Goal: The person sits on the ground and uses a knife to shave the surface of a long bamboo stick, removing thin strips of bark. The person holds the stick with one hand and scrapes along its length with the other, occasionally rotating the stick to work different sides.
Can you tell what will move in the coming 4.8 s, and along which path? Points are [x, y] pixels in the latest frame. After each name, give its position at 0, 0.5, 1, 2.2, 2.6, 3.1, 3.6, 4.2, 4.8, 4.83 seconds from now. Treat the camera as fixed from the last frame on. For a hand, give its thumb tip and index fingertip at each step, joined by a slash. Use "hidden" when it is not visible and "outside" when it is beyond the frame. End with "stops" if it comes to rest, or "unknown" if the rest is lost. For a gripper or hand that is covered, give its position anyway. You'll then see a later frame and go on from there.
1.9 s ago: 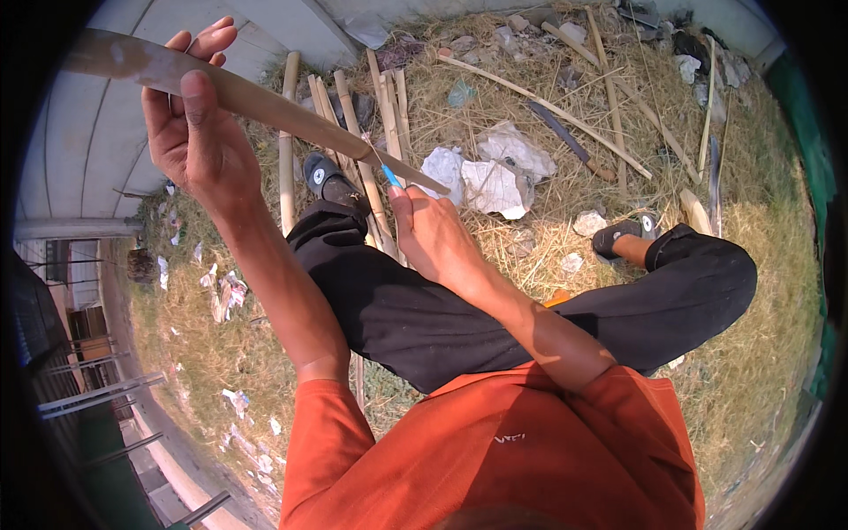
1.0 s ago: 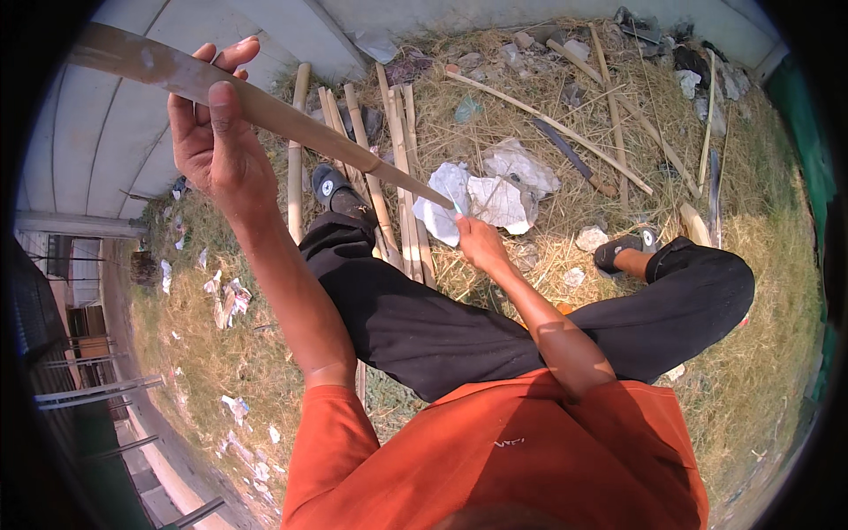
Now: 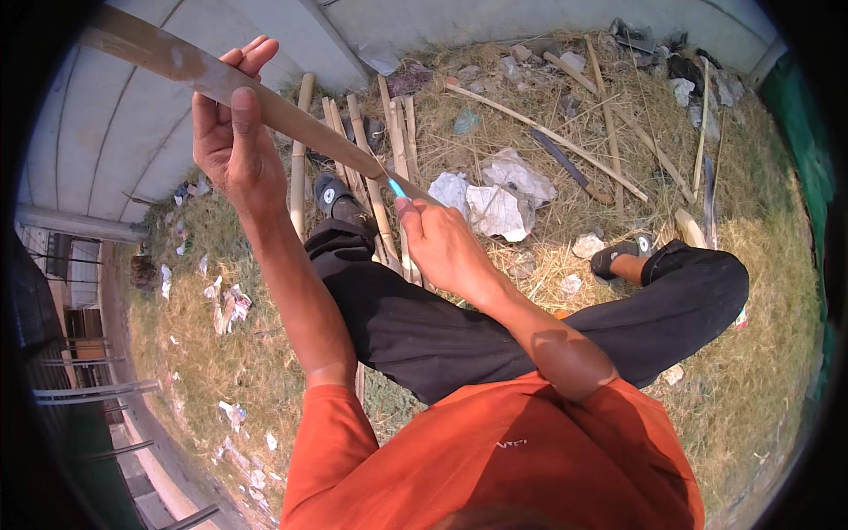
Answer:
long split bamboo stick: [265, 106] [286, 111] [288, 153] [298, 127] [304, 114] [363, 97] [338, 88] [347, 132] [357, 139] [360, 138]
blue utility knife: [398, 189] [425, 192] [406, 206] [421, 222] [424, 213] [463, 216] [428, 171] [470, 215] [421, 208] [424, 210]
left hand: [242, 87]/[235, 51] [251, 89]/[242, 47] [227, 165]/[220, 109] [244, 134]/[239, 66] [258, 122]/[255, 52] [321, 58]/[330, 4] [298, 68]/[306, 12] [259, 114]/[266, 44] [249, 114]/[259, 41] [252, 113]/[265, 39]
right hand: [402, 197]/[411, 217] [431, 206]/[440, 237] [420, 223]/[434, 243] [422, 236]/[427, 247] [425, 226]/[431, 241] [475, 234]/[477, 248] [441, 186]/[446, 219] [473, 226]/[482, 251] [433, 228]/[441, 244] [433, 230]/[441, 241]

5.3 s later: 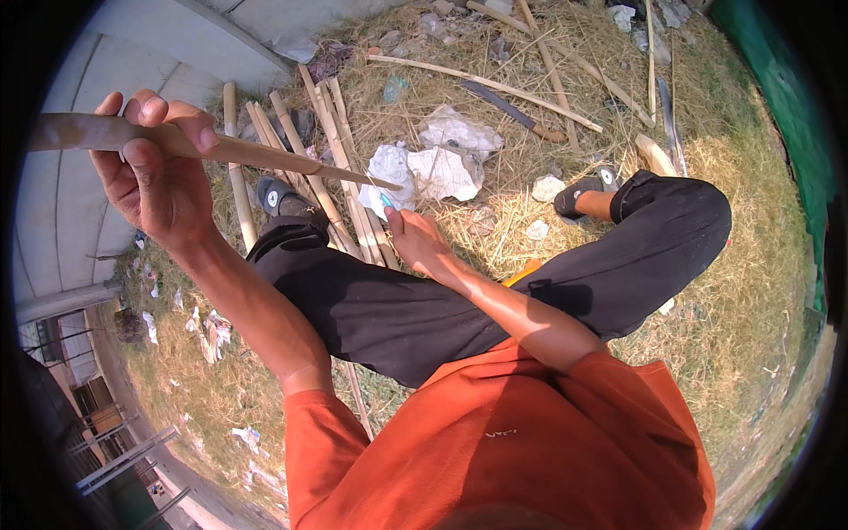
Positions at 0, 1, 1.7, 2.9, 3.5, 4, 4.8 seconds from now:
long split bamboo stick: [223, 148] [224, 161] [231, 148] [236, 161] [208, 153] [218, 43] [313, 71]
blue utility knife: [387, 203] [394, 192] [376, 187] [382, 193] [392, 190] [345, 101] [443, 36]
left hand: [129, 164]/[114, 101] [112, 193]/[96, 130] [123, 108]/[113, 106] [115, 136]/[127, 127] [122, 131]/[127, 121] unknown
right hand: [386, 210]/[396, 228] [396, 199]/[407, 224] [379, 197]/[386, 219] [385, 198]/[398, 225] [392, 193]/[407, 217] [315, 128]/[326, 115] [406, 28]/[415, 54]

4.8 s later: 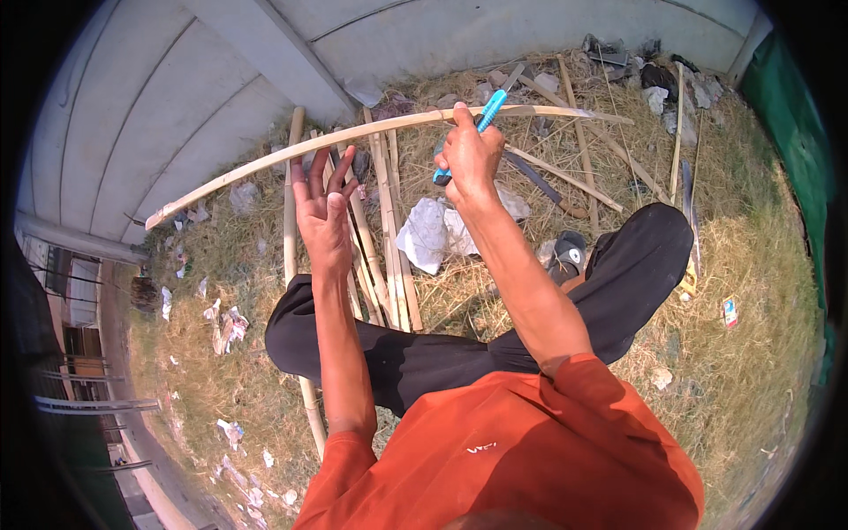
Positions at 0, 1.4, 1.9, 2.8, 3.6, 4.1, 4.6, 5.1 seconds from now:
long split bamboo stick: [384, 125] [305, 220] [302, 226] [330, 239] stops
blue utility knife: [485, 117] [388, 239] [400, 244] [392, 250] [394, 248] [407, 262] [419, 256] [410, 247]
left hand: [331, 195]/[303, 149] [177, 242]/[243, 211] [172, 258]/[229, 224] [192, 287]/[253, 251] [184, 269]/[241, 239] stops
right hand: [458, 105]/[462, 128] [392, 249]/[402, 254] [405, 256]/[413, 252] [400, 265]/[408, 260] [406, 258]/[404, 243] [467, 232]/[398, 245] [479, 225]/[408, 230] [423, 253]/[416, 268]

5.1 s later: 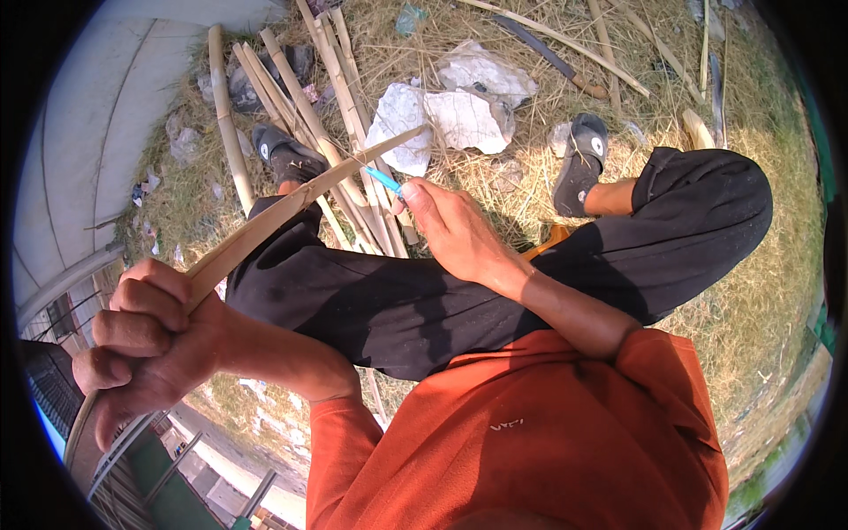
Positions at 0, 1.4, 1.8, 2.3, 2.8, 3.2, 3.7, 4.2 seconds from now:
long split bamboo stick: [238, 245] [256, 244] [263, 242] [216, 196] [216, 199] [230, 216] [235, 194] [254, 210]
blue utility knife: [384, 180] [427, 160] [421, 152] [473, 159] [366, 125] [359, 164] [373, 123] [399, 155]
left hand: [113, 448]/[128, 367] [129, 459]/[145, 388] [135, 464]/[154, 393] unknown
right hand: [406, 191]/[399, 206] [435, 163]/[444, 169] [432, 160]/[443, 167] [481, 160]/[490, 178] [383, 138]/[394, 149] [374, 173]/[388, 181] [386, 134]/[400, 146] [407, 161]/[415, 173]

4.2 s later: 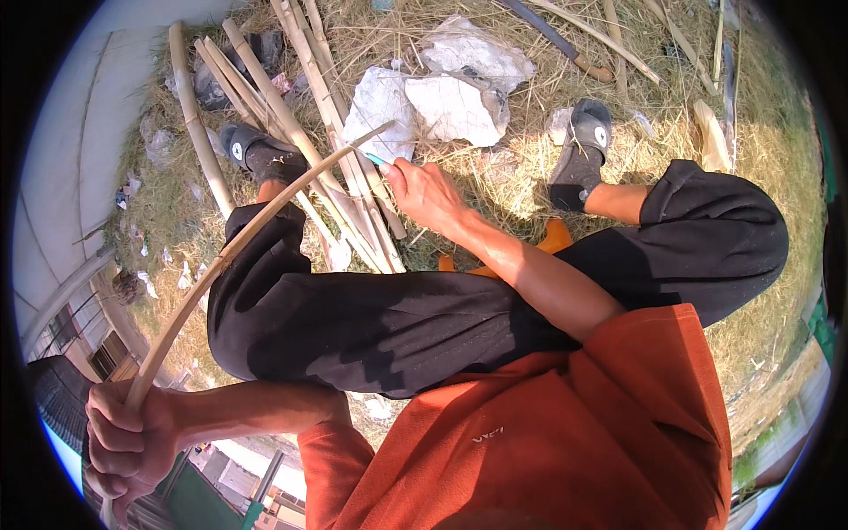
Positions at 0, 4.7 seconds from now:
blue utility knife: [378, 160] [400, 135]
right hand: [386, 167]/[397, 177] [400, 137]/[414, 153]

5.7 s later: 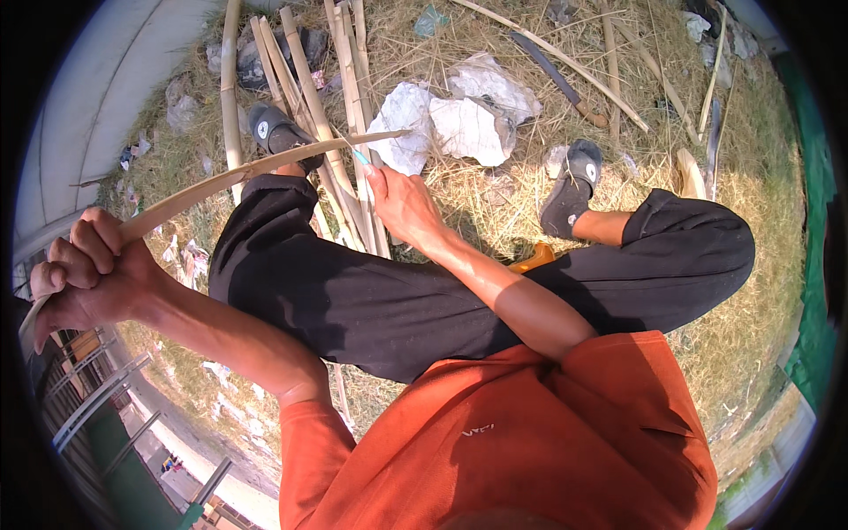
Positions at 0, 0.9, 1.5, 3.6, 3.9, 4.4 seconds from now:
long split bamboo stick: [199, 192] [217, 194] [227, 183] [241, 207] stops
blue utility knife: [362, 158] [392, 153] [418, 151] [405, 151] [419, 147] [421, 147]
right hand: [375, 165]/[383, 180] [406, 157]/[416, 171] [418, 149]/[421, 167] [411, 156]/[417, 174] [419, 151]/[429, 171] [422, 152]/[426, 169]

